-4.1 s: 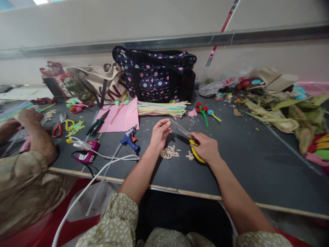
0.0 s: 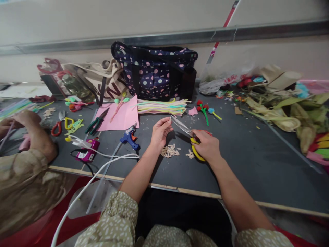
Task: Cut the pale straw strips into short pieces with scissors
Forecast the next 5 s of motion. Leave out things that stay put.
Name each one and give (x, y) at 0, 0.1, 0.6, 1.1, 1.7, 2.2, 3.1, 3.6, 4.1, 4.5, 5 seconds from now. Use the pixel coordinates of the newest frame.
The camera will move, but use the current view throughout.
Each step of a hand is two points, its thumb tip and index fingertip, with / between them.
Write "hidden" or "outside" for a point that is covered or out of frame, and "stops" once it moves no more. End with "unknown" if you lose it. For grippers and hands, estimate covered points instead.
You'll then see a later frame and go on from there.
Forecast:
scissors with yellow and red handles: (191, 134) (191, 134) (196, 132) (197, 132) (195, 133) (196, 131) (202, 127) stops
left hand: (172, 122)/(170, 119) (172, 122)/(170, 119) (172, 122)/(170, 118) (172, 123)/(172, 117) (171, 124)/(167, 112) (169, 121)/(169, 117) (173, 145)/(181, 146) (187, 147)/(190, 149) unknown
right hand: (195, 139)/(191, 133) (194, 139)/(191, 133) (197, 138)/(196, 132) (198, 137)/(197, 131) (198, 136)/(196, 130) (198, 138)/(197, 131) (201, 134)/(201, 129) stops

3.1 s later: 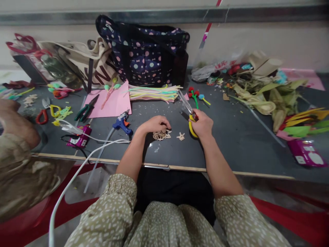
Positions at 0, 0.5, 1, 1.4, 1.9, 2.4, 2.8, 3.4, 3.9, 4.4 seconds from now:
scissors with yellow and red handles: (191, 112) (191, 112) (191, 113) (191, 113) (191, 114) (191, 113) (191, 114) (185, 116) (187, 115) (188, 114)
short pale straw strip: hidden hidden hidden hidden hidden hidden (182, 133) (167, 110) (177, 122) (177, 119)
left hand: (164, 128)/(171, 130) (177, 130)/(180, 131) unknown

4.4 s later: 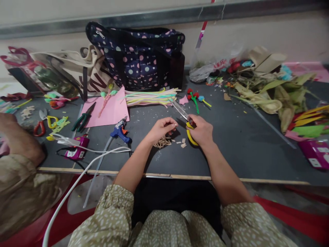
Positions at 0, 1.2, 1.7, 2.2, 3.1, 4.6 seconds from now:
scissors with yellow and red handles: (188, 119) (189, 119) (183, 124) stops
short pale straw strip: (176, 125) (167, 115) (159, 112) stops
left hand: (177, 127)/(177, 128) (168, 116)/(167, 116) (160, 112)/(159, 111) stops
right hand: (189, 125)/(187, 119) (189, 125)/(187, 119) (185, 128)/(182, 121) (185, 128)/(181, 123) (184, 129)/(181, 126) (186, 128)/(182, 124)

